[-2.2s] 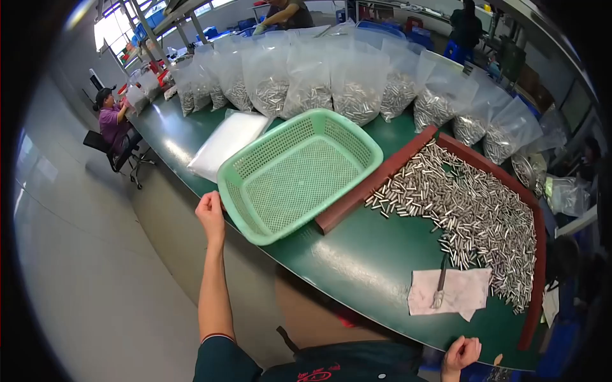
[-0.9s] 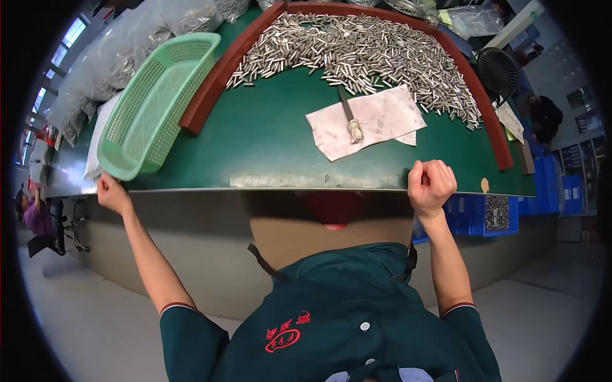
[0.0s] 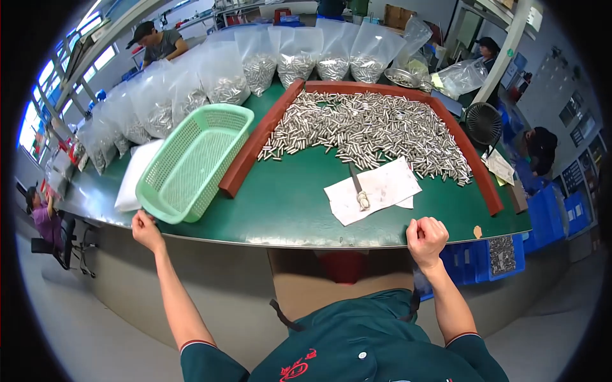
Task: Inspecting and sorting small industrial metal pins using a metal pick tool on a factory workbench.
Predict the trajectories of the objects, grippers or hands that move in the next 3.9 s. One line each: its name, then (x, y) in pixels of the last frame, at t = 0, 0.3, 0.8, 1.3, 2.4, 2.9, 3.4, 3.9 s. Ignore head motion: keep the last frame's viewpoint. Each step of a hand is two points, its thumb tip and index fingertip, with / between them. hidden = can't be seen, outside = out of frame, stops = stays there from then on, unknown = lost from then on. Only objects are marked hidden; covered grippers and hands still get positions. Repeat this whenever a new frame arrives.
metal pick tool with taped handle: (359, 188) (359, 188) (359, 188) (356, 188) (452, 228) (441, 229) (447, 214) (437, 216)
pile of small metal pins: (368, 127) (368, 127) (368, 127) (368, 127) (375, 136) (372, 139) (370, 140) (363, 145)
left hand: (138, 212)/(143, 213) (135, 213)/(140, 214) (134, 218)/(138, 218) (135, 216)/(140, 215) (315, 102)/(310, 97) (334, 140)/(328, 116) (351, 152)/(344, 127) (305, 103)/(296, 97)
right hand: (412, 222)/(418, 234) (410, 220)/(416, 231) (406, 218)/(412, 230) (350, 188)/(367, 192) (458, 221)/(453, 227) (449, 222)/(447, 231) (443, 212)/(447, 218) (433, 215)/(438, 221)

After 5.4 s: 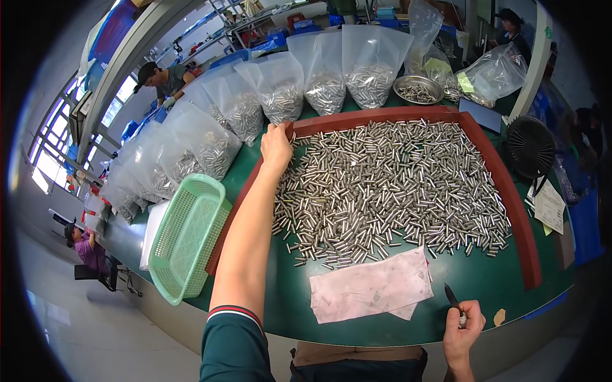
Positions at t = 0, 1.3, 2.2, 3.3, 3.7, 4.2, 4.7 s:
metal pick tool with taped handle: (456, 308) (458, 299) (462, 295) (459, 294) (459, 292) (460, 294) (459, 301)
long red-brown bar: (243, 194) (249, 200) stops
left hand: (281, 142)/(282, 130) (296, 167)/(298, 145) (304, 156)/(305, 144) (264, 181)/(259, 172) (267, 180)/(261, 175) (296, 187)/(290, 165) (380, 228)/(386, 193)
right hand: (447, 310)/(455, 315) (450, 303)/(456, 310) (457, 298)/(460, 310) (455, 299)/(458, 310) (455, 297)/(458, 307) (456, 299)/(458, 309) (452, 303)/(457, 310)

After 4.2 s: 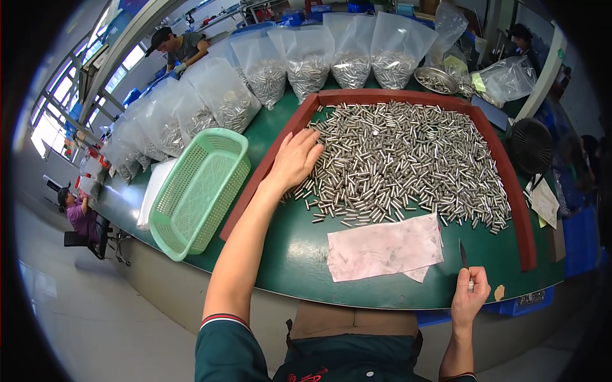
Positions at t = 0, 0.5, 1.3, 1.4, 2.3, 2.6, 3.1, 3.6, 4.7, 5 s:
metal pick tool with taped handle: (466, 265) (465, 271) (449, 270) (443, 268) (469, 259) (475, 207) (440, 206) (436, 215) stops
small metal pin: hidden hidden hidden hidden hidden (345, 213) (368, 177) (370, 182) (369, 193) hidden
left hand: (318, 150)/(315, 129) (396, 195)/(404, 164) (364, 315)/(372, 278) (364, 317)/(372, 280) (339, 237)/(335, 234) (339, 215)/(341, 210) (362, 177)/(366, 176) (364, 180)/(372, 180) (362, 196)/(364, 190) (366, 198)/(364, 193)
right hand: (461, 270)/(463, 280) (459, 272)/(463, 280) (450, 275)/(449, 267) (444, 272)/(444, 266) (469, 258)/(469, 261) (496, 176)/(485, 199) (457, 176)/(451, 201) (449, 189)/(438, 212) stops

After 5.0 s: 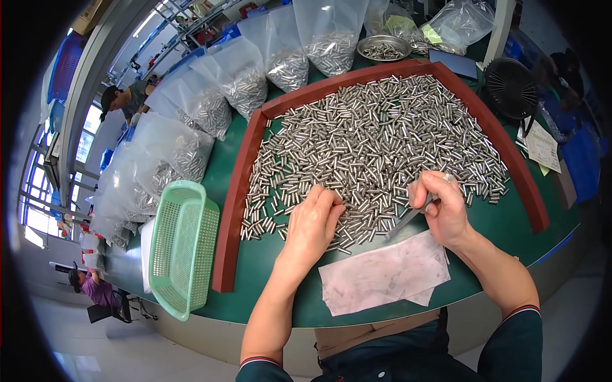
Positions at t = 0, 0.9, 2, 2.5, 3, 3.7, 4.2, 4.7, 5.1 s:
metal pick tool with taped handle: (419, 209) (420, 211) (404, 247) hidden hidden hidden (404, 244) (402, 246) (400, 248)
small metal pin: (341, 202) (333, 194) (378, 255) stops
left hand: (338, 208)/(335, 204) (325, 198)/(333, 190) (374, 260)/(371, 259) stops
right hand: (424, 177)/(420, 205) (428, 177)/(423, 208) (424, 198)/(419, 246) unknown

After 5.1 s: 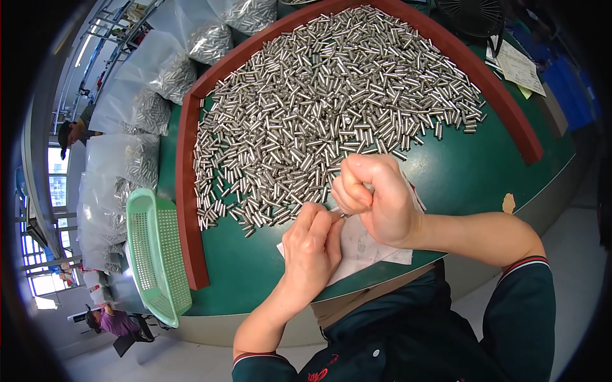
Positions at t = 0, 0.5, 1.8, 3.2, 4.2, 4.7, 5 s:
small metal pin: (341, 216) (324, 213) hidden hidden hidden hidden hidden
small metal pin: hidden hidden (302, 147) (269, 149) (257, 153) (288, 179) (336, 223)
left hand: (335, 221)/(333, 222) (318, 218)/(314, 215) (302, 153)/(290, 152) (264, 150)/(268, 159) (245, 158)/(251, 151) (283, 185)/(291, 184) (332, 230)/(328, 231)
right hand: (349, 162)/(369, 200) (353, 181)/(370, 208) (352, 156)/(372, 194) (356, 150)/(374, 188) stops

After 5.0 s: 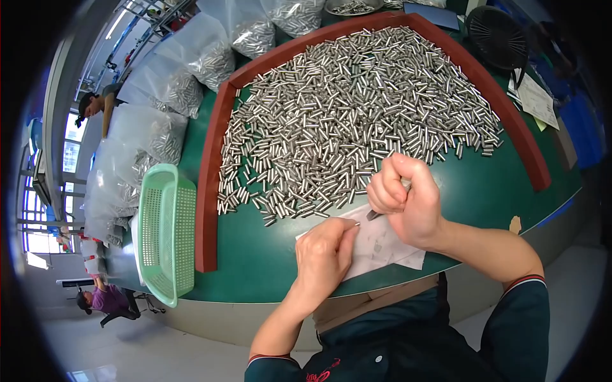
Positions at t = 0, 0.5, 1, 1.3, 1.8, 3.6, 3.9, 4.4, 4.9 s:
metal pick tool with taped handle: (385, 203) (380, 211) (378, 213) (371, 218) hidden (367, 213) stops
small metal pin: hidden hidden hidden hidden hidden (311, 162) (310, 159) (292, 167) (285, 169)
left hand: (352, 230)/(348, 231) (352, 229)/(348, 230) (351, 230)/(347, 231) (352, 230)/(348, 231) (349, 228)/(346, 232) (307, 172)/(301, 163) (303, 164)/(300, 162) (282, 169)/(291, 161) (270, 164)/(285, 167)
right hand: (390, 157)/(403, 196) (388, 164)/(396, 202) (384, 168)/(393, 206) (378, 179)/(389, 217) (355, 194)/(370, 226) (368, 181)/(383, 213) stops

